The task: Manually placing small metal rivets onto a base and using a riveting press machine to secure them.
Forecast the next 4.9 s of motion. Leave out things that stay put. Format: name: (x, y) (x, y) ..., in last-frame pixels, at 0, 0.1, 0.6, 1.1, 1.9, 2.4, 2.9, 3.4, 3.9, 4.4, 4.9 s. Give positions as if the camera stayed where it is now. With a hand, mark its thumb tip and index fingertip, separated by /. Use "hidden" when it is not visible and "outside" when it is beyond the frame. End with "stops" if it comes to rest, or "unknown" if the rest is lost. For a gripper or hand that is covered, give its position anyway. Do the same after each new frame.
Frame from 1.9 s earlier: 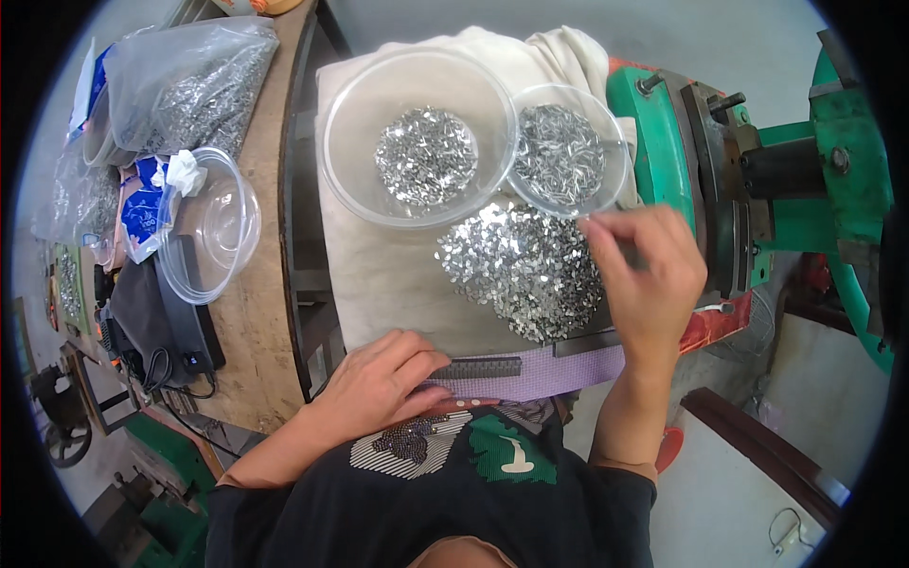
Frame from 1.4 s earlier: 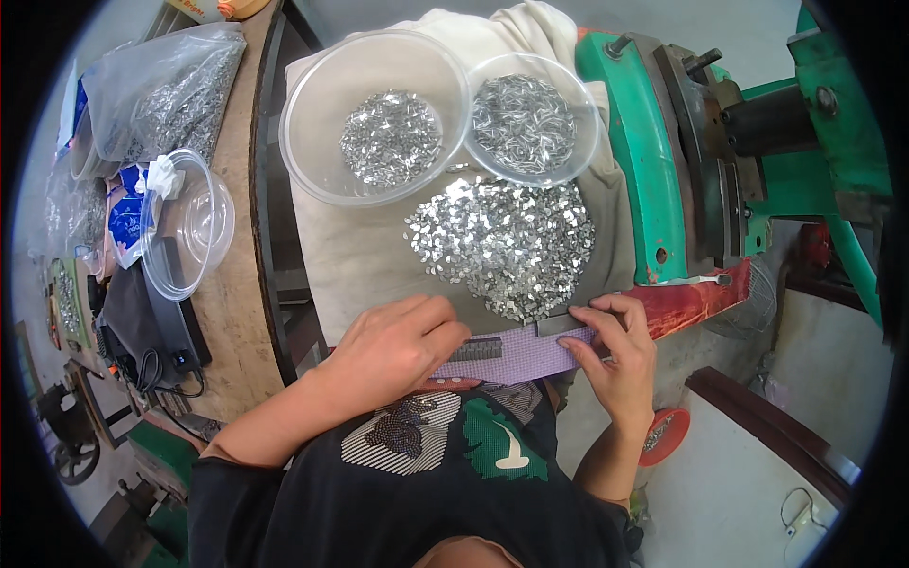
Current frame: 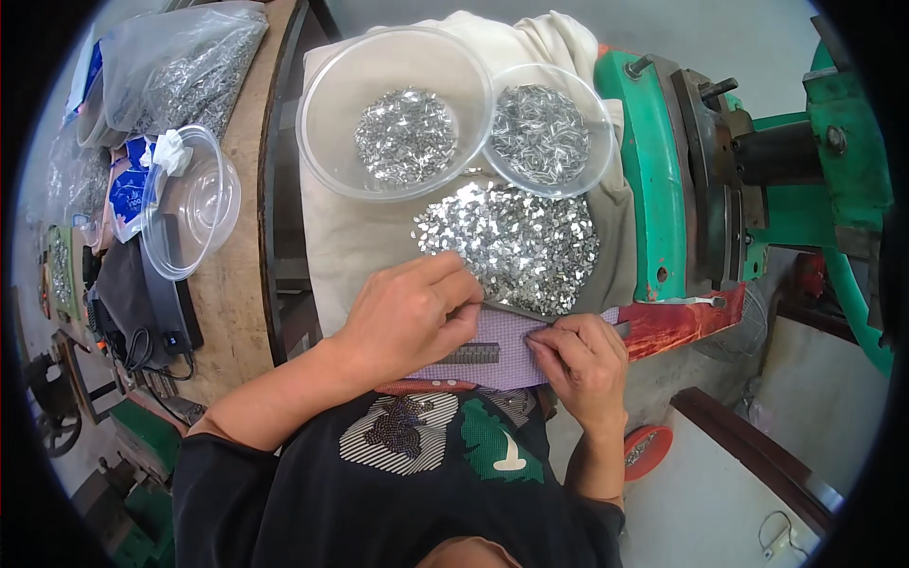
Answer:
left hand: (467, 308)/(465, 302) (466, 300)/(462, 293) (460, 280)/(456, 273) (463, 351)/(461, 338) (451, 368)/(448, 348) (457, 321)/(452, 313) (452, 321)/(451, 310) (433, 322)/(428, 313) (424, 324)/(427, 310) (428, 360)/(423, 350) (422, 368)/(418, 356)
right hand: (534, 345)/(541, 337) (529, 345)/(536, 336) (530, 350)/(535, 344) (532, 347)/(536, 345) (489, 331)/(490, 316) (508, 330)/(511, 318) (480, 322)/(481, 309) (496, 327)/(499, 312) (502, 327)/(501, 311) (481, 335)/(482, 324) (452, 372)/(447, 356)

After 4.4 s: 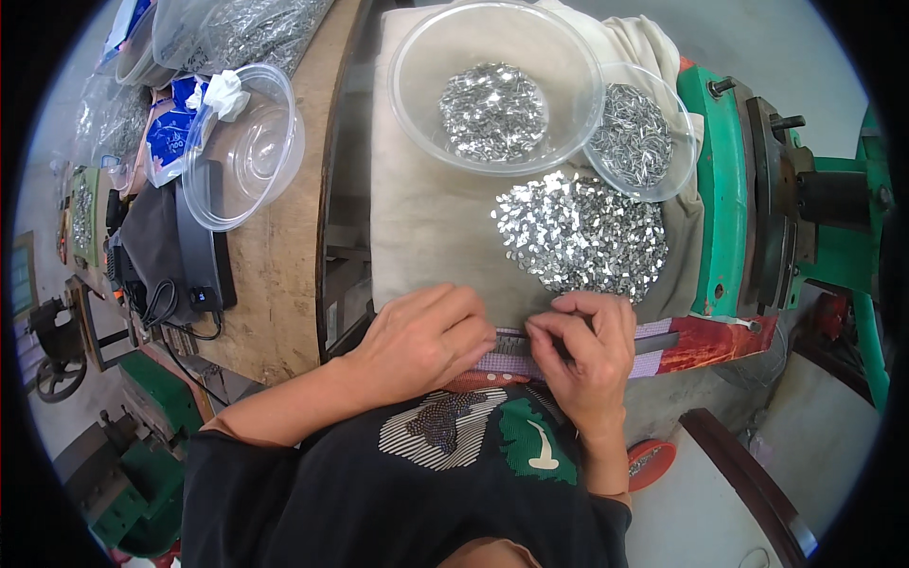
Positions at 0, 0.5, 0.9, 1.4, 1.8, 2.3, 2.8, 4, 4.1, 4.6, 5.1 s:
left hand: (483, 346)/(481, 335) (474, 353)/(474, 341) (472, 358)/(471, 346) (495, 294)/(498, 278) (503, 285)/(510, 273) (495, 298)/(498, 290) (488, 354)/(491, 342) (496, 327)/(500, 314) (496, 315)/(501, 302) (524, 294)/(526, 283) (504, 293)/(506, 285)
right hand: (540, 327)/(545, 316) (504, 361)/(504, 344) (532, 342)/(534, 327) (556, 309)/(555, 297) (567, 320)/(573, 308) (549, 319)/(556, 311) (525, 359)/(530, 347) (549, 300)/(553, 286) (548, 300)/(551, 288) (560, 325)/(568, 314) (547, 322)/(558, 315)

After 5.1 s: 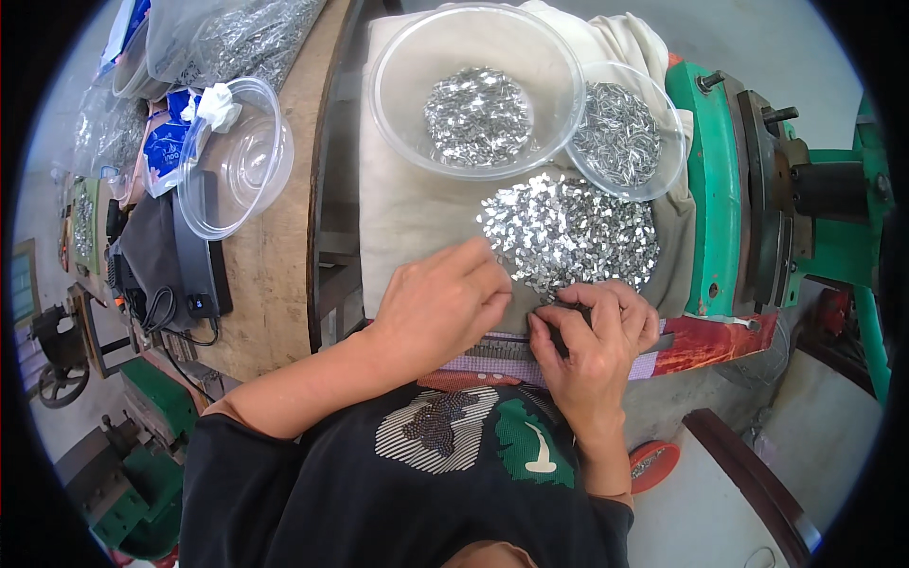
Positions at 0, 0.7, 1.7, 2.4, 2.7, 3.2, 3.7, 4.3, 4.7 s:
left hand: (493, 297)/(494, 288) (491, 293)/(493, 277) (476, 361)/(479, 347) (514, 316)/(518, 304) (531, 308)/(535, 296) (516, 310)/(517, 298) (515, 360)/(509, 351) (517, 346)/(517, 332) (522, 302)/(529, 285)
right hand: (537, 325)/(549, 318) (545, 325)/(548, 315) (539, 358)/(541, 347) (556, 320)/(566, 312) (554, 316)/(566, 310) (568, 338)/(575, 329) (544, 362)/(547, 352) (557, 338)/(561, 326) (553, 313)/(560, 305)

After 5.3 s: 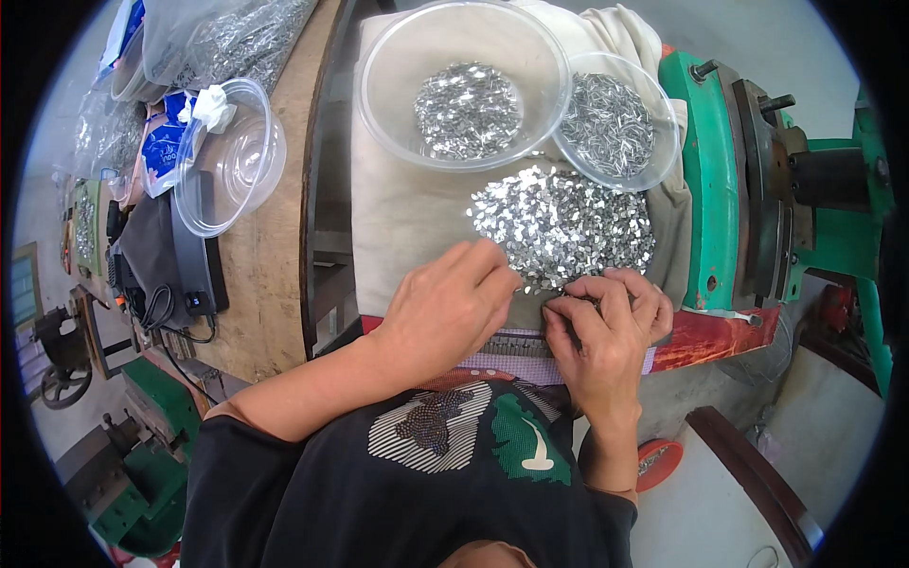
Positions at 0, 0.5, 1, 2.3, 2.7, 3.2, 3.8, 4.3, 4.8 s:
left hand: (496, 301)/(507, 285) (498, 310)/(503, 296) (512, 313)/(506, 304) (507, 297)/(505, 289) (517, 301)/(520, 290) (538, 351)/(533, 345) (530, 363)/(533, 346) (527, 365)/(532, 343) (487, 368)/(492, 334)

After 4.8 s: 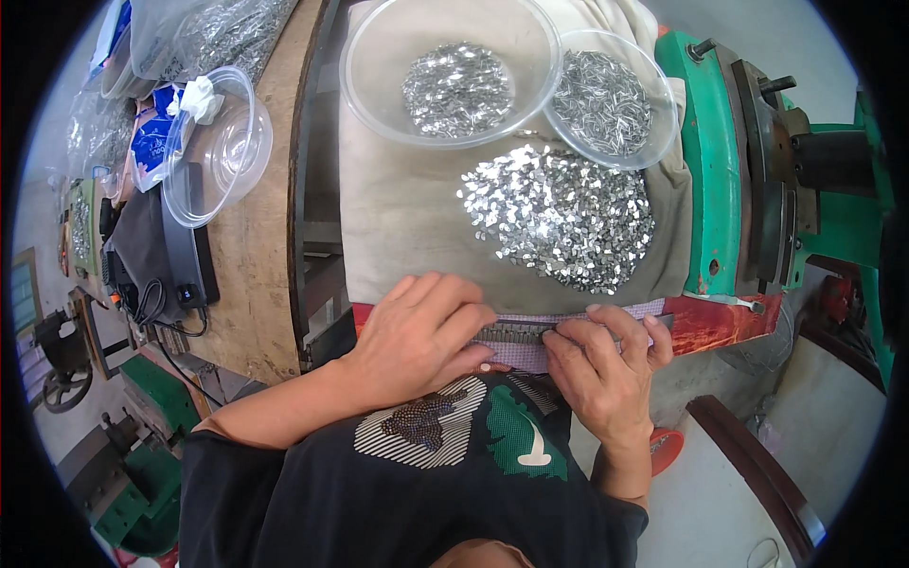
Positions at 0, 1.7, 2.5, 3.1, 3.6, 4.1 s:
dark slotted metal jig bar: (511, 332) (494, 316) (498, 315) (483, 314) (484, 315) (492, 314)
left hand: (481, 357)/(485, 321) (452, 350)/(479, 320) (450, 342)/(483, 313) (440, 332)/(445, 299) (433, 334)/(430, 298) (434, 330)/(434, 296)
right hand: (556, 350)/(556, 341) (544, 347)/(527, 332) (538, 344)/(537, 334) (530, 333)/(534, 327) (546, 341)/(547, 332) (566, 310)/(573, 299)

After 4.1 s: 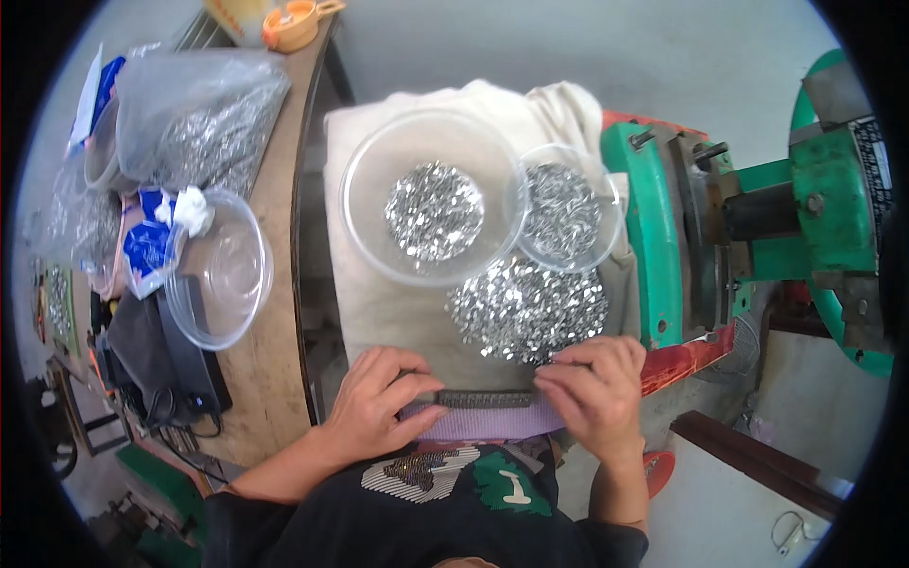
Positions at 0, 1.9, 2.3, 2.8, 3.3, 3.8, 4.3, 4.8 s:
left hand: (435, 415)/(433, 389) (426, 406)/(423, 376) (425, 403)/(424, 374) (428, 406)/(425, 377) (430, 406)/(428, 377) (430, 412)/(430, 385) (478, 327)/(483, 307) (587, 208)/(589, 186)
right hand: (544, 385)/(549, 377) (618, 232)/(620, 217) (608, 212)/(613, 206) (603, 206)/(600, 204) (599, 204)/(597, 203) (592, 196)/(595, 194) (590, 195)/(589, 193) (605, 195)/(589, 195)

